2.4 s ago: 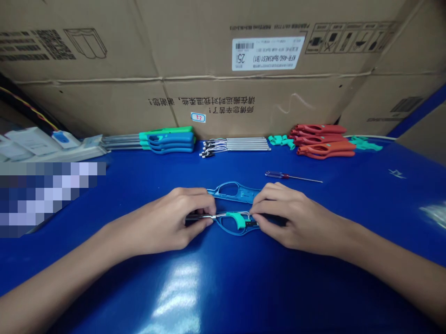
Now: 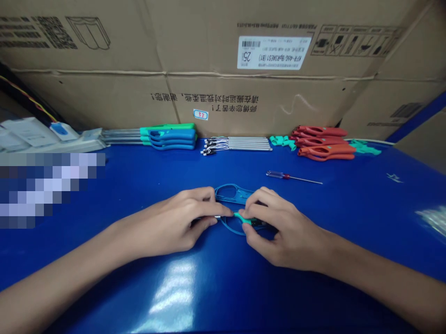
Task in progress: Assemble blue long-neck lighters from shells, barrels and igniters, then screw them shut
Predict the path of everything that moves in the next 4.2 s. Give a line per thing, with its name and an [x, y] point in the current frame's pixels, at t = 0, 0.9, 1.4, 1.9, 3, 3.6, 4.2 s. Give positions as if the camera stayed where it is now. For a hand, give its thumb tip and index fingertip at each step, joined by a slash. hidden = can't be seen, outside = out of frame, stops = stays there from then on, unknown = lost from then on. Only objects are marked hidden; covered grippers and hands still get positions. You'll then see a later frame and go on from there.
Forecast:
blue lighter shell with green trigger and metal barrel: [244, 223] [247, 232] [251, 233] stops
left hand: [216, 218]/[235, 218] [237, 248]/[240, 224] [239, 248]/[246, 227] [238, 247]/[245, 227] [239, 247]/[241, 226] [238, 247]/[247, 227] [239, 247]/[248, 228]
right hand: [248, 224]/[244, 226] [246, 238]/[238, 231] [266, 226]/[254, 227] [264, 225]/[260, 234] [265, 222]/[251, 224] [268, 225]/[259, 234] [260, 223]/[255, 229]

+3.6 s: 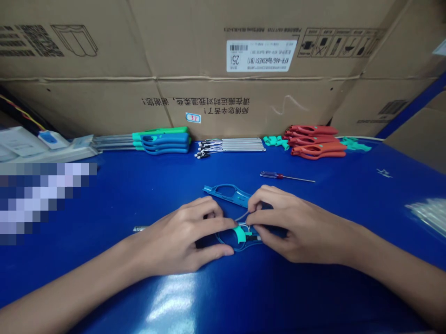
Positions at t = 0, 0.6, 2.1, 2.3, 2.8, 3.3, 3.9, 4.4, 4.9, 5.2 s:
clear lighter gas tank: hidden hidden hidden hidden hidden hidden hidden hidden [428, 223] [373, 194]
right hand: [261, 227]/[252, 236] [254, 225]/[249, 231] [253, 225]/[246, 230] [254, 223]/[246, 229] [254, 208]/[251, 196] [255, 208]/[248, 206] [254, 227]/[251, 233] [426, 217]/[410, 210] [423, 212]/[416, 207] [356, 181]/[339, 179]

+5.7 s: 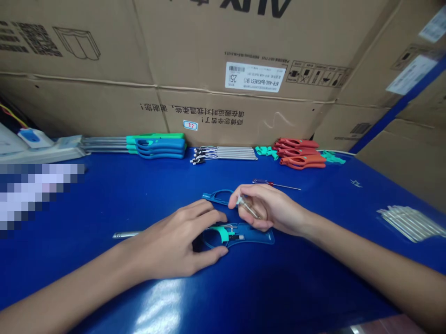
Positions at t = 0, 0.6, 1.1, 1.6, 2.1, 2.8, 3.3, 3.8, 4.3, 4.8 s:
clear lighter gas tank: [249, 208] [259, 191] [262, 197] [266, 190] [259, 193] [257, 219] [252, 217] [255, 219] [253, 224] [252, 225]
right hand: [238, 189]/[231, 207] [246, 199]/[250, 186] [254, 181]/[254, 182] [259, 172]/[264, 174] [255, 183]/[252, 182] [251, 228]/[245, 219] [249, 220]/[245, 226] [255, 224]/[249, 222] [254, 231]/[247, 230] [253, 228]/[241, 231]

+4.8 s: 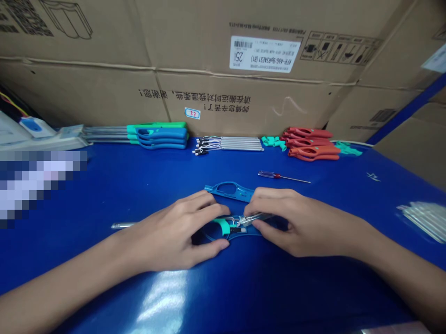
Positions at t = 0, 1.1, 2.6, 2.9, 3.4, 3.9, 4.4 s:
left hand: [224, 242]/[231, 217] [227, 240]/[241, 226] [226, 241]/[242, 231] [226, 240]/[242, 230] [226, 240]/[242, 228] [226, 240]/[239, 222] [229, 235]/[236, 225]
right hand: [257, 222]/[244, 225] [257, 227]/[249, 231] [260, 221]/[256, 226] [260, 221]/[264, 224] [266, 220]/[268, 226] [264, 221]/[264, 222] [258, 228]/[252, 225]

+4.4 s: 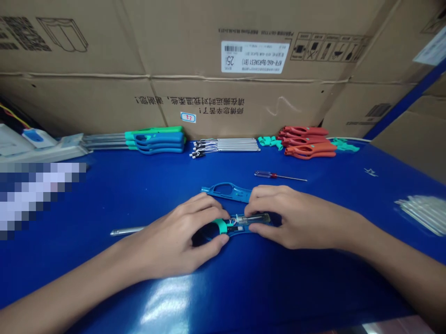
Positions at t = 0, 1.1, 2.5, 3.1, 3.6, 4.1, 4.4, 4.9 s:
left hand: [224, 236]/[232, 225] [224, 214]/[219, 227] [223, 218]/[225, 230] [221, 221]/[220, 231] [223, 220]/[226, 228] [222, 222]/[229, 225] [221, 223]/[230, 223] [221, 221]/[234, 222]

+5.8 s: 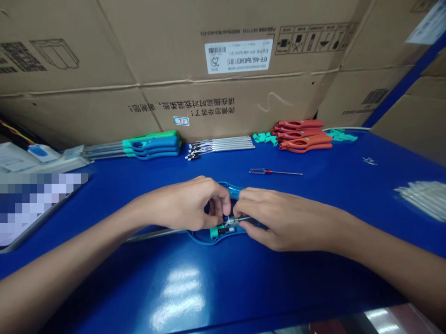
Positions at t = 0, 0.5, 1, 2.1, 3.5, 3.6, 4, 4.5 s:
left hand: [214, 220]/[226, 220] [215, 221]/[225, 222] [218, 222]/[226, 224] [216, 223]/[218, 229] [221, 222]/[221, 231] [219, 223]/[219, 231] [209, 250]/[212, 219] [185, 223]/[192, 229]

